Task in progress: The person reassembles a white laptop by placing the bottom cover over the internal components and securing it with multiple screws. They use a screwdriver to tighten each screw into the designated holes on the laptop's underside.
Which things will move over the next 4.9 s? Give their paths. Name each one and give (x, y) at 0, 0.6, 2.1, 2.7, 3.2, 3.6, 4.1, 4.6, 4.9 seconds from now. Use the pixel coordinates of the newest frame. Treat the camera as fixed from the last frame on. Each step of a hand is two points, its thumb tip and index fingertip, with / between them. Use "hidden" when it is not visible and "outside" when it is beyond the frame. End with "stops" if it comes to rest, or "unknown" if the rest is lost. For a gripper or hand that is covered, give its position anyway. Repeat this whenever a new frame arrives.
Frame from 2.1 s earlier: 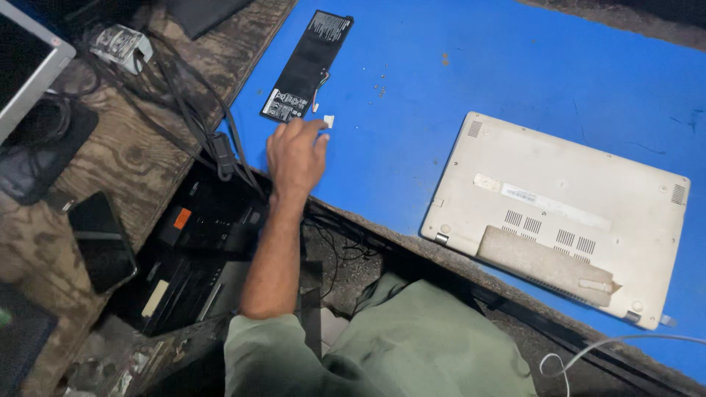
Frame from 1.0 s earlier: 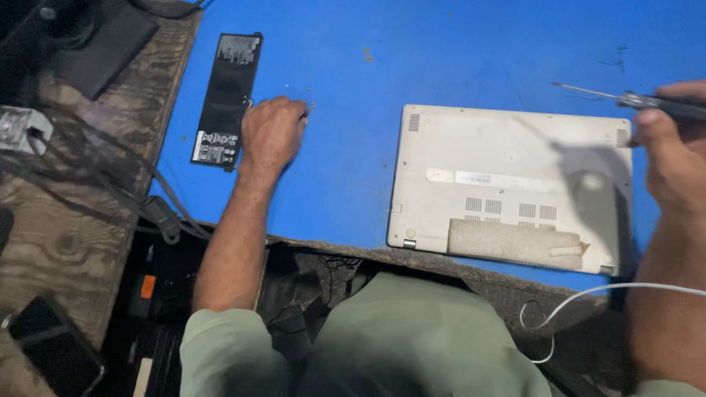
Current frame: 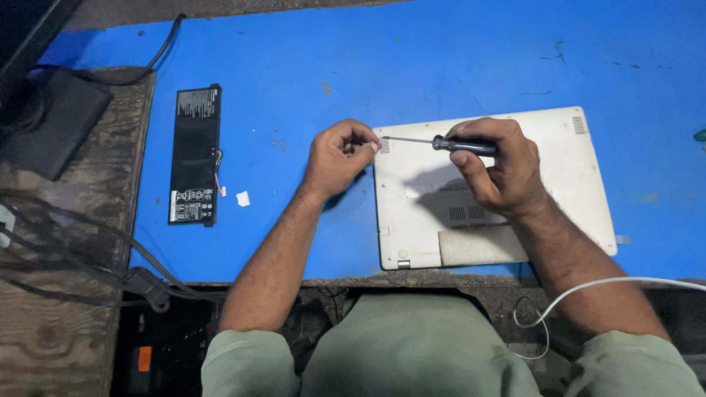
black-handled screwdriver: (447, 143) (436, 152) (381, 97) (379, 101) (383, 103) (381, 103) (385, 101) (382, 95) (372, 87)
tiny metal screw: (382, 138) (387, 153) hidden hidden hidden hidden hidden hidden hidden
left hand: (376, 146)/(374, 141) (381, 154)/(378, 152) (358, 140)/(377, 131) (379, 125)/(375, 123) (377, 134)/(378, 123) (375, 134)/(381, 128) (370, 132)/(381, 125) (375, 126)/(381, 121) (377, 120)/(379, 114)
right hand: (457, 151)/(470, 130) (441, 160)/(453, 139) (378, 101)/(375, 85) (378, 118)/(391, 69) (382, 117)/(394, 116) (375, 118)/(387, 104) (369, 114)/(393, 102) (369, 118)/(385, 97) (369, 113)/(383, 84)

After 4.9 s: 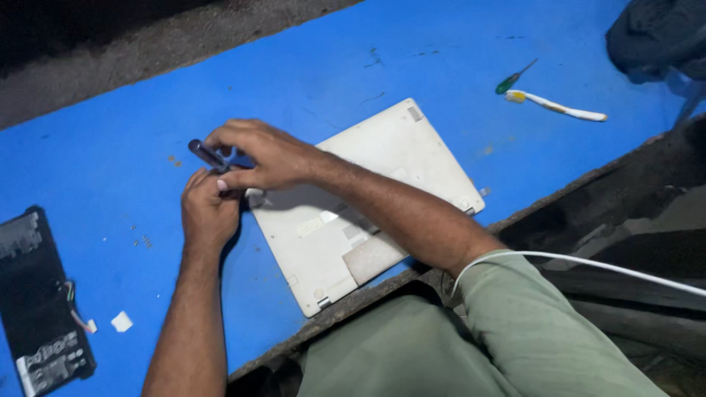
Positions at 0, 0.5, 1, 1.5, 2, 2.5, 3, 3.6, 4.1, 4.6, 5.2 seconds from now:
black-handled screwdriver: (214, 160) (219, 165) (235, 162) (228, 155) (227, 156) (219, 159) (203, 166) (201, 171) (196, 172) (251, 133) (267, 137)
tiny metal screw: hidden hidden hidden hidden hidden hidden hidden hidden (188, 184) (225, 165) (245, 170)
left hand: (239, 183)/(238, 177) (231, 192)/(238, 187) (190, 185)/(191, 174) (122, 242)/(112, 243) (112, 250)/(113, 248) (93, 207)/(89, 198) (145, 180)/(139, 170) (180, 186)/(175, 181) (181, 182)/(183, 177) (220, 169)/(232, 170) (237, 170)/(248, 173)
right hand: (223, 184)/(225, 153) (216, 188)/(223, 165) (228, 180)/(235, 160) (221, 174)/(221, 164) (222, 175)/(224, 164) (216, 181)/(231, 170) (202, 189)/(211, 172) (203, 191)/(209, 179) (201, 189)/(219, 175) (244, 147)/(243, 130) (264, 150)/(259, 134)

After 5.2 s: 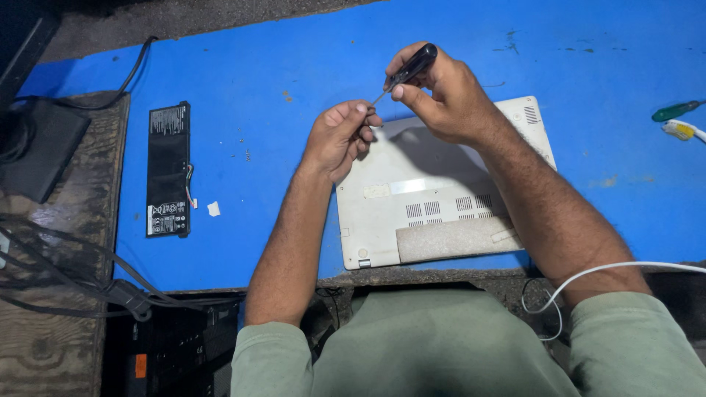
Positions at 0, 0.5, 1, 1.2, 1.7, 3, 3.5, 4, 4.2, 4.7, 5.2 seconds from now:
black-handled screwdriver: (403, 75) (391, 88) (384, 86) (384, 89) (387, 93) (386, 94) (380, 94) (385, 96) (386, 94) (385, 97) (391, 97)
left hand: (363, 104)/(372, 110) (364, 122)/(381, 119) (361, 125)/(382, 124) (366, 124)/(379, 120) (379, 126)/(384, 126) (381, 124)/(382, 127) (379, 125)/(380, 129) (381, 125)/(385, 127) stops
right hand: (395, 88)/(396, 69) (386, 104)/(388, 94) (382, 106)/(390, 95) (377, 109)/(393, 96) (373, 110)/(386, 99) (369, 116)/(380, 100) (373, 115)/(381, 92) (376, 112)/(392, 102) (376, 114)/(383, 103) (376, 118)/(384, 99) (383, 115)/(398, 106)

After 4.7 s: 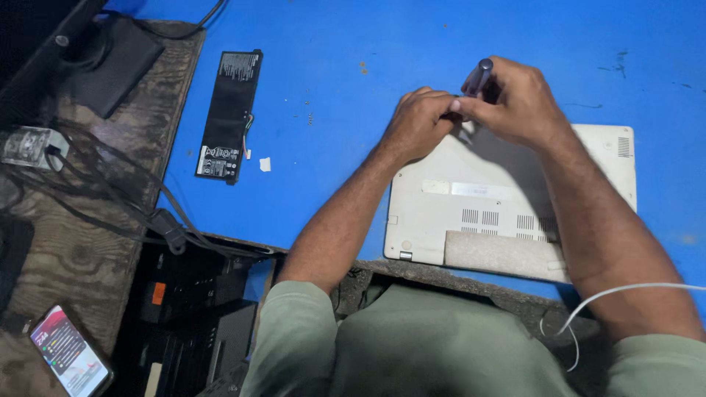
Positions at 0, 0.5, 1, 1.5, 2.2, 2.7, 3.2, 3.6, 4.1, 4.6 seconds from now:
left hand: (454, 118)/(458, 112) (459, 118)/(460, 118) (460, 117)/(459, 121) (455, 119)/(463, 116) (459, 118)/(462, 120) (458, 117)/(459, 121) (461, 118)/(463, 122) (464, 118)/(461, 122) (461, 120)/(463, 120) (405, 83)/(403, 64)
right hand: (457, 104)/(471, 86) (464, 102)/(482, 97) (464, 103)/(472, 93) (458, 102)/(476, 96) (464, 105)/(486, 99) (465, 103)/(476, 91) (464, 101)/(488, 96) (466, 104)/(478, 95) (463, 105)/(483, 99) (453, 110)/(464, 98)

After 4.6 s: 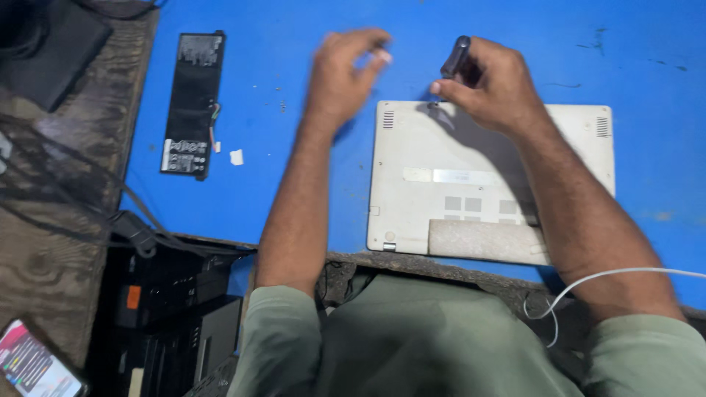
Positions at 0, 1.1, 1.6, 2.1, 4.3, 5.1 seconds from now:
black-handled screwdriver: (451, 66) (462, 61) (463, 58) (462, 55) hidden (427, 66)
left hand: (386, 58)/(383, 37) (274, 42)/(266, 41) (363, 70)/(359, 55) (396, 82)/(394, 73) outside (365, 42)/(368, 26)
right hand: (436, 87)/(448, 74) (446, 80)/(451, 72) (445, 76)/(455, 65) (445, 74)/(462, 66) unknown

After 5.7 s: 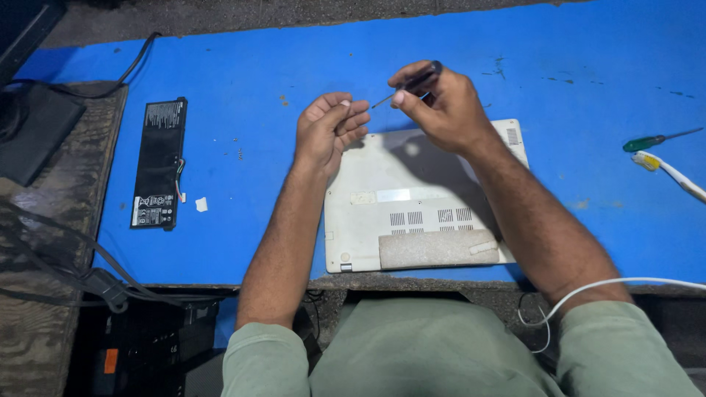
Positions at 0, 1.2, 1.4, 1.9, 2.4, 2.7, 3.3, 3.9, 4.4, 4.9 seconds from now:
black-handled screwdriver: (410, 84) (606, 66) (604, 59) (569, 76) (569, 74) (579, 71) (568, 67) (566, 54) (563, 56) (554, 54)
tiny metal screw: hidden (513, 93) (538, 93) (546, 110) hidden hidden hidden hidden hidden hidden
left hand: (344, 103)/(350, 99) (508, 84)/(510, 98) (530, 90)/(535, 95) (517, 107)/(532, 111) (540, 111)/(537, 106) (544, 106)/(536, 107) (542, 103)/(538, 104) (544, 94)/(544, 91) (551, 91)/(549, 87) (551, 93)/(541, 90)
right hand: (396, 98)/(396, 86) (584, 83)/(580, 71) (581, 74)/(584, 64) (556, 92)/(555, 88) (543, 84)/(559, 79) (566, 88)/(567, 61) (544, 82)/(560, 77) (545, 88)/(565, 64) (554, 83)/(567, 70) (552, 80)/(561, 71)

